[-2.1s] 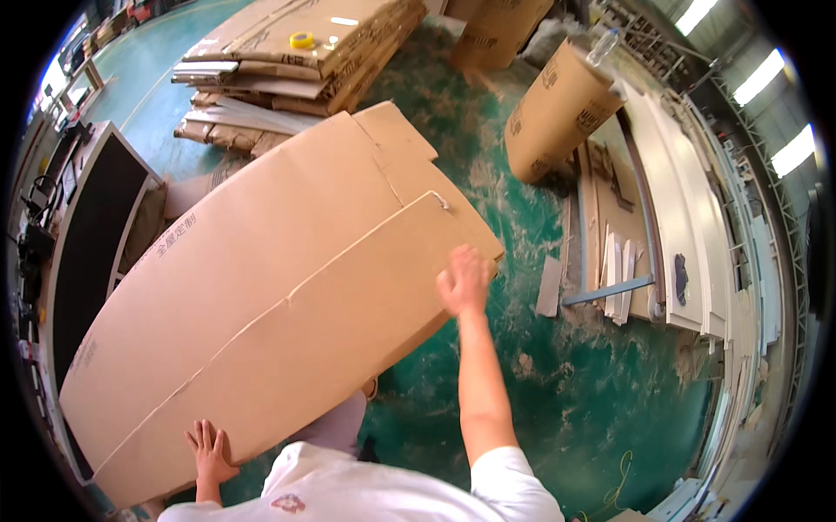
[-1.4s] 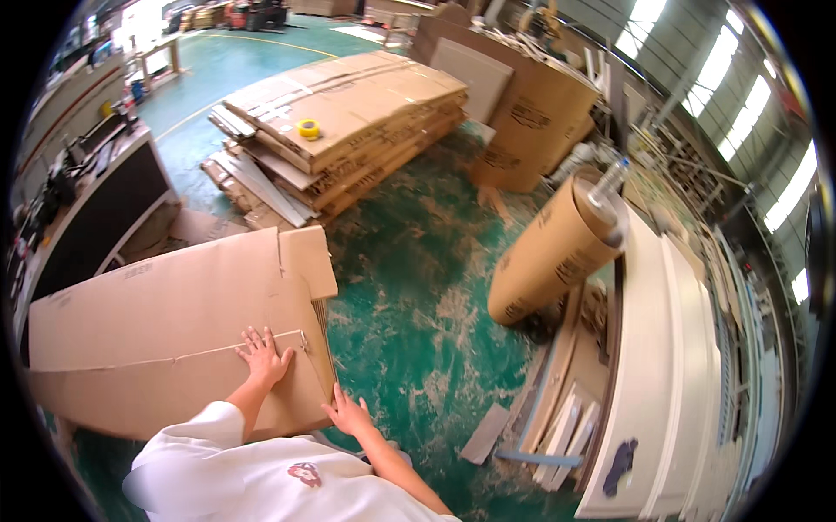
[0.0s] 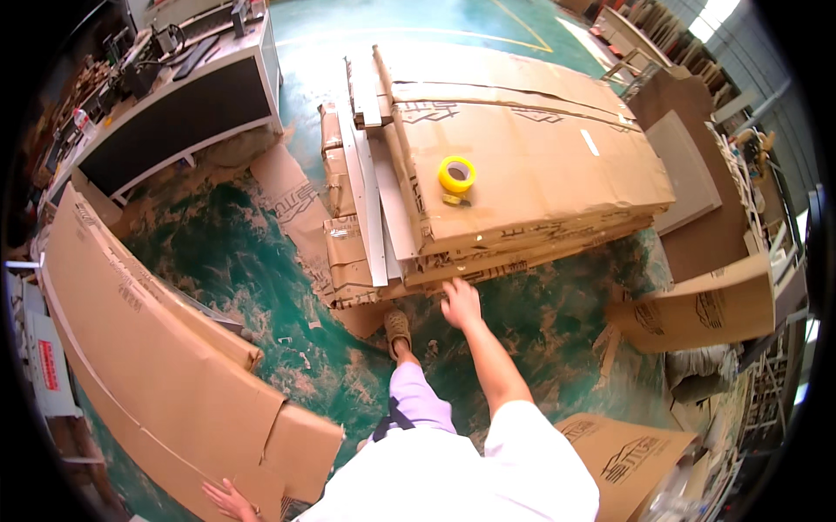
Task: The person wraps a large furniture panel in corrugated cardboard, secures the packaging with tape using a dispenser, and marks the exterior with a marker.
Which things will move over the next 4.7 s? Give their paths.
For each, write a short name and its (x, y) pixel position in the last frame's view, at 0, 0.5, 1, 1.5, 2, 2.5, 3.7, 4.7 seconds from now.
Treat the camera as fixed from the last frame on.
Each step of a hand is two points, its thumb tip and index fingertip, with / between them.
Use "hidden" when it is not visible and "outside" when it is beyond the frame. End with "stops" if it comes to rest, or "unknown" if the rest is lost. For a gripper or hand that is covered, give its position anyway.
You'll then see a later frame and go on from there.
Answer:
yellow tape roll: (456, 174) (458, 176) (414, 178) (158, 419) (177, 465) (173, 490) (171, 468) (109, 367)
small yellow-handled knife: (456, 200) hidden hidden hidden hidden hidden (183, 475) (110, 345)
left hand: (226, 479)/(202, 482) (233, 474)/(223, 493) (245, 473)/(232, 493) (250, 456)/(227, 465) (270, 484)/(243, 474) outside (89, 362)/(81, 345) (92, 352)/(90, 347)
right hand: (445, 305)/(447, 286) (450, 200)/(451, 198) (410, 204)/(413, 198) (195, 424)/(189, 422) (199, 463)/(194, 457) (201, 483)/(194, 482) (198, 473)/(204, 472) (115, 280)/(124, 262)

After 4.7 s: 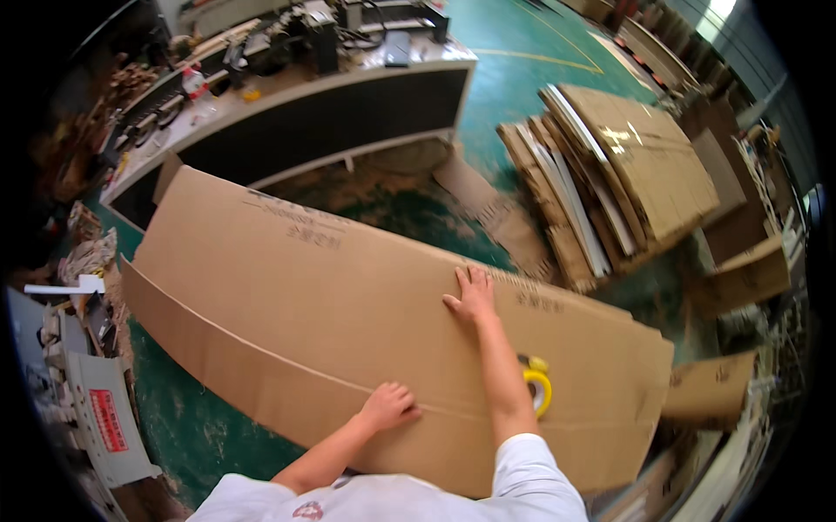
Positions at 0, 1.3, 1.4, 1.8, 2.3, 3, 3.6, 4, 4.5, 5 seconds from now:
yellow tape roll: (533, 391) (518, 391) (520, 391) (390, 393) (341, 417) (338, 428) (340, 431) (341, 422) (342, 427) (354, 415)
left hand: (418, 410)/(402, 406) (494, 413)/(508, 398) (498, 413)/(506, 397) (392, 414)/(392, 393) (347, 435)/(350, 420) (344, 434)/(348, 417) (348, 431)/(345, 416) (348, 430)/(345, 416) (342, 435)/(346, 420) (350, 417)/(343, 416)
right hand: (449, 295)/(463, 271) (412, 421)/(432, 403) (413, 421)/(432, 404) (420, 418)/(440, 400) (387, 389)/(396, 373) (330, 399)/(336, 390) (332, 389)/(336, 387) (337, 385)/(343, 381) (343, 399)/(346, 395) (417, 300)/(407, 296)

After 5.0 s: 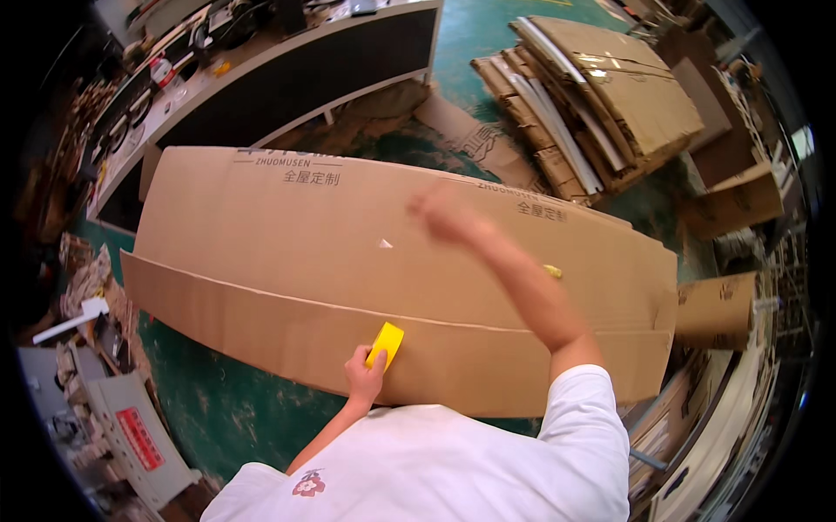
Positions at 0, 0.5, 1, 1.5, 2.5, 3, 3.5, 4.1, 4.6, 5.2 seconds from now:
yellow tape roll: (385, 346) (382, 348) (382, 349) (388, 374) (389, 361) (393, 363) (391, 367) (393, 365) (428, 336) (431, 331)
small yellow-handled knife: (551, 271) (551, 271) (551, 271) (541, 266) (412, 375) (413, 371) (499, 313) stops
left hand: (380, 352)/(373, 353) (376, 368)/(371, 372) (377, 360)/(372, 356) (393, 401)/(388, 381) (410, 378)/(398, 369) (410, 381)/(403, 371) (404, 387)/(402, 374) (399, 366)/(398, 359) (420, 363)/(418, 349) (377, 398)/(397, 384)
right hand: (429, 215)/(418, 212) (419, 203)/(423, 187) (383, 319)/(376, 308) (541, 262)/(550, 243) (412, 377)/(413, 386) (414, 367)/(416, 378) (491, 317)/(508, 296) (425, 316)/(420, 313) (457, 138)/(453, 139) (426, 168)/(437, 181)

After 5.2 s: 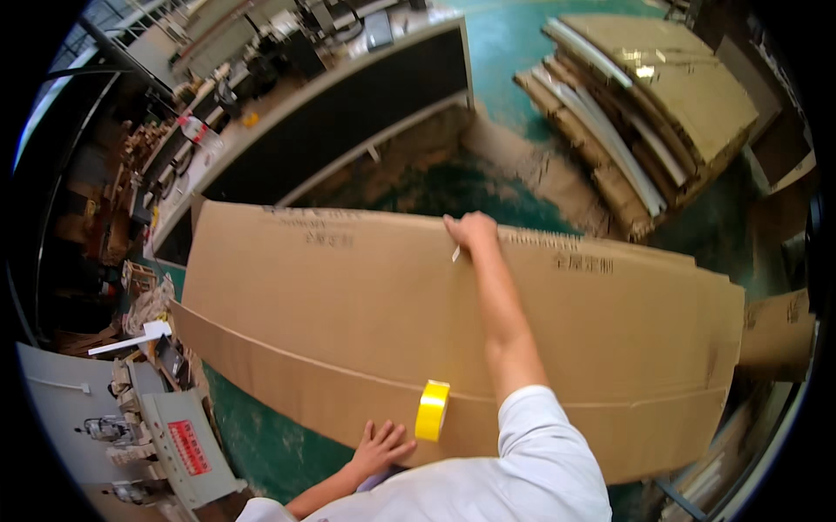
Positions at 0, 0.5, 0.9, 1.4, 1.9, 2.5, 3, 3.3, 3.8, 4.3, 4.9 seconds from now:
yellow tape roll: (432, 410) (432, 410) (435, 409) (421, 479) (422, 472) (422, 472) (438, 446) (427, 458) (381, 477) (286, 427) (272, 367)
small yellow-handled knife: (526, 390) (526, 390) (526, 390) (526, 390) (526, 390) (533, 374) (459, 468) (431, 457) (437, 451) (378, 395) (378, 395)
left hand: (394, 452)/(415, 443) (416, 454)/(428, 432) (400, 446)/(422, 422) (401, 446)/(421, 419) (475, 301)/(467, 264) (434, 465)/(433, 431) (425, 430)/(424, 427) (423, 454)/(425, 441) (372, 471)/(377, 463) (266, 430)/(267, 413) (259, 374)/(263, 355)
right hand: (449, 217)/(465, 228) (442, 337)/(467, 307) (438, 387)/(458, 385) (428, 457)/(437, 460) (503, 482)/(507, 482) (531, 382)/(540, 380) (462, 475)/(465, 467) (435, 463)/(439, 466) (420, 465)/(426, 456) (273, 424)/(279, 415) (315, 206)/(321, 200)

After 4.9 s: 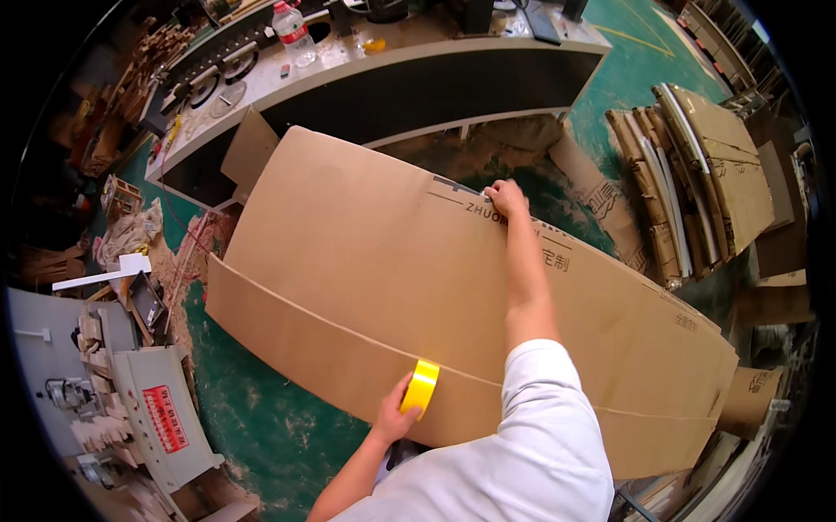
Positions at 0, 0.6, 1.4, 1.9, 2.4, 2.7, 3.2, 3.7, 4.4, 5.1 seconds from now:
yellow tape roll: (419, 389) (427, 364) (379, 434) (382, 430) (376, 438) (376, 438) (375, 418) (378, 430) (299, 423) (281, 305)
small yellow-handled knife: (558, 413) (558, 413) (558, 413) (558, 413) (558, 413) (543, 407) (501, 416) (385, 409) (437, 332) (437, 332)
left hand: (423, 405)/(412, 375) (390, 398)/(411, 375) (373, 392)/(401, 365) (428, 391)/(442, 356) (484, 273)/(482, 234) (393, 417)/(393, 386) (382, 404)/(371, 405) (375, 411)/(377, 400) (294, 406)/(305, 397) (279, 311)/(281, 292)
right hand: (488, 194)/(490, 188) (442, 287)/(455, 271) (384, 419)/(389, 419) (389, 423)/(397, 423) (511, 440)/(523, 435) (548, 403)/(555, 392) (502, 424)/(501, 414) (395, 421)/(399, 422) (347, 395)/(356, 376) (367, 123)/(374, 123)

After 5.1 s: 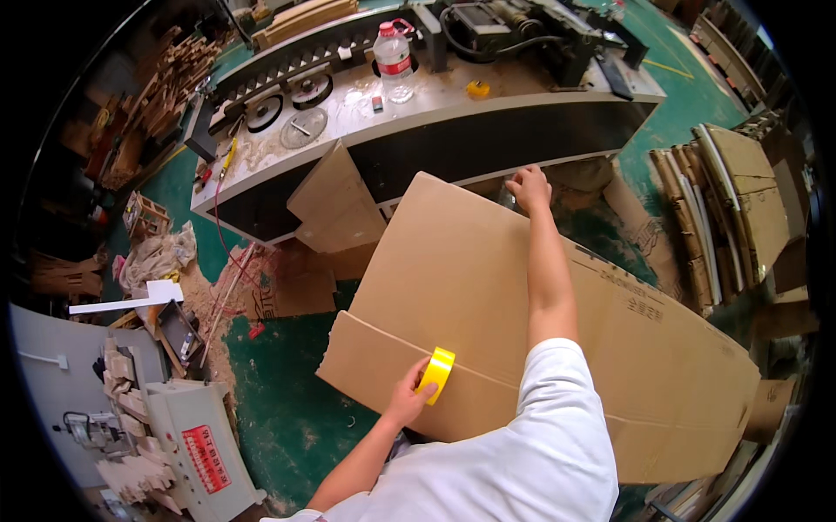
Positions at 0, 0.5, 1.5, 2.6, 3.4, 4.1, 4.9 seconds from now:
yellow tape roll: (436, 376) (439, 364) (405, 404) (392, 420) (398, 405) (389, 420) (309, 396)
small yellow-handled knife: (576, 387) (576, 387) (576, 387) (576, 387) (567, 365) (402, 411) (471, 376)
left hand: (435, 383)/(428, 360) (441, 389)/(437, 341) (381, 381)/(410, 366) (516, 222)/(511, 198) (394, 393)/(391, 382) (392, 397)/(394, 387) (317, 378)/(319, 371)
right hand: (510, 183)/(515, 183) (495, 204)/(505, 204) (417, 395)/(419, 396) (533, 433)/(545, 428) (578, 368)/(580, 365) (408, 415)/(414, 413) (413, 374)/(418, 358)

